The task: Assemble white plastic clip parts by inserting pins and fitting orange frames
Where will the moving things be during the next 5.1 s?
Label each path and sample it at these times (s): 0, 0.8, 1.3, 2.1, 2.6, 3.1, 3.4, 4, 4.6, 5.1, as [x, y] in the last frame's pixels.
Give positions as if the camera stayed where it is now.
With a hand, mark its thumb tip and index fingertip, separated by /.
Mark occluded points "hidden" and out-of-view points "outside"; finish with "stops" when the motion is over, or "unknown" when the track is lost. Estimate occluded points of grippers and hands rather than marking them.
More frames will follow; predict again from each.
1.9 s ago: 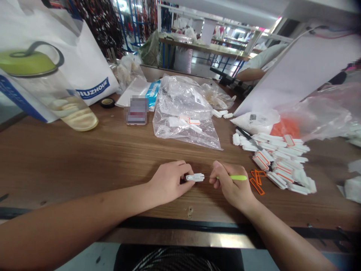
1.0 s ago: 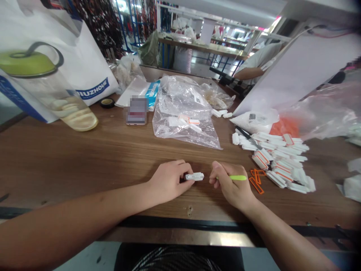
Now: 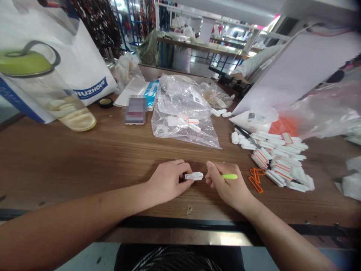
green-handled pin tool: [222, 176] [230, 176] [221, 176] [230, 174] [226, 175] [228, 174] [227, 174] [231, 173] [226, 172] [230, 174]
right hand: [206, 165]/[209, 183] [214, 162]/[214, 181] [207, 164]/[210, 181] [214, 160]/[213, 178] [210, 162]/[211, 180] [212, 160]/[211, 178] [211, 160]/[211, 178] [214, 158]/[212, 177] [212, 158]/[211, 176] [215, 159]/[213, 177]

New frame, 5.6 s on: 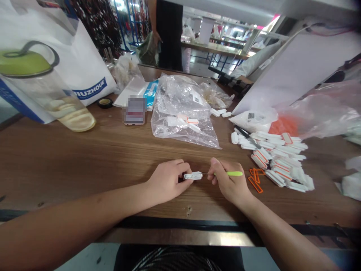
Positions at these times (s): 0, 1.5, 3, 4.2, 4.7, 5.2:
white plastic clip body: [193, 176] [192, 176] [188, 161] [197, 159] [196, 155] [197, 158]
green-handled pin tool: [227, 174] hidden [221, 169] [221, 169] hidden hidden
orange plastic frame: [256, 175] hidden [258, 173] [264, 142] [211, 146] [205, 156]
left hand: [190, 180]/[189, 179] [191, 182]/[192, 175] [188, 168]/[184, 160] [201, 162]/[198, 153] [199, 161]/[198, 152] [201, 164]/[201, 155]

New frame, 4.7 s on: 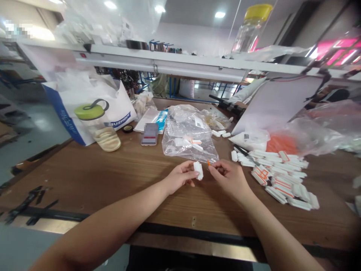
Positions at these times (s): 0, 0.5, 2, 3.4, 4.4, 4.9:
orange plastic frame: [209, 163] [204, 171] [204, 173] [204, 174] [204, 176] [204, 172]
right hand: [210, 168]/[211, 171] [207, 176]/[208, 181] [204, 170]/[204, 174] [206, 171]/[207, 174] [205, 172]/[204, 173] [203, 173]/[205, 172]

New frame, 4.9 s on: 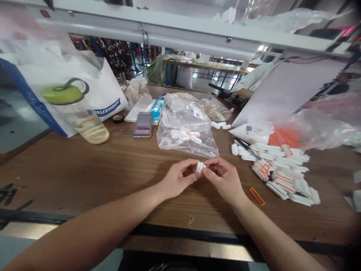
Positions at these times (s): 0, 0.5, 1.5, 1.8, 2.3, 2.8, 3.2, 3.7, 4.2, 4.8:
white plastic clip body: [200, 169] [198, 165] [192, 163] [192, 164] [192, 165] [192, 163] [193, 162] [194, 165] [198, 171] [198, 177]
orange plastic frame: [203, 168] [200, 165] [194, 165] [194, 167] [194, 167] [193, 165] [193, 162] [194, 164] [198, 170] [198, 176]
left hand: [203, 175]/[203, 167] [201, 174]/[200, 165] [195, 160]/[196, 161] [195, 160]/[196, 162] [195, 160]/[196, 165] [193, 159]/[196, 161] [196, 165]/[197, 155] [197, 170]/[199, 152] [199, 175]/[206, 160] [199, 171]/[204, 168]
right hand: [202, 169]/[204, 167] [200, 169]/[201, 166] [198, 171]/[197, 171] [198, 172]/[199, 175] [199, 175]/[197, 177] [201, 173]/[199, 172] [202, 169]/[200, 171] [199, 171]/[198, 171] [200, 169]/[199, 170] [199, 171]/[202, 176]

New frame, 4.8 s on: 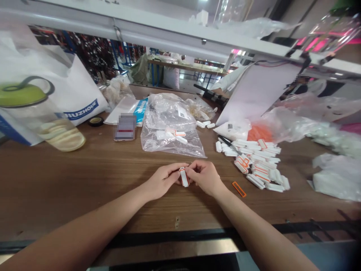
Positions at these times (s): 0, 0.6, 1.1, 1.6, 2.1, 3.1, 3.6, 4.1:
white plastic clip body: [184, 177] [182, 168] [181, 167] [179, 136] stops
orange plastic frame: [184, 176] [182, 168] [181, 167] [179, 136] stops
white plastic clip body: [198, 124] [198, 124] [198, 124] [198, 124] [200, 123] [187, 189] stops
left hand: [184, 171]/[190, 167] [184, 175]/[184, 159] [184, 174]/[182, 158] [183, 172]/[180, 156] [184, 175]/[186, 166] [183, 176]/[187, 176] [187, 194]/[191, 184] [186, 195]/[191, 184]
right hand: [184, 170]/[188, 175] [186, 174]/[184, 172] [182, 173]/[183, 169] [185, 136]/[186, 134] [200, 123]/[203, 123] [186, 187]/[187, 186] [238, 174]/[238, 177] [238, 179]/[236, 182]

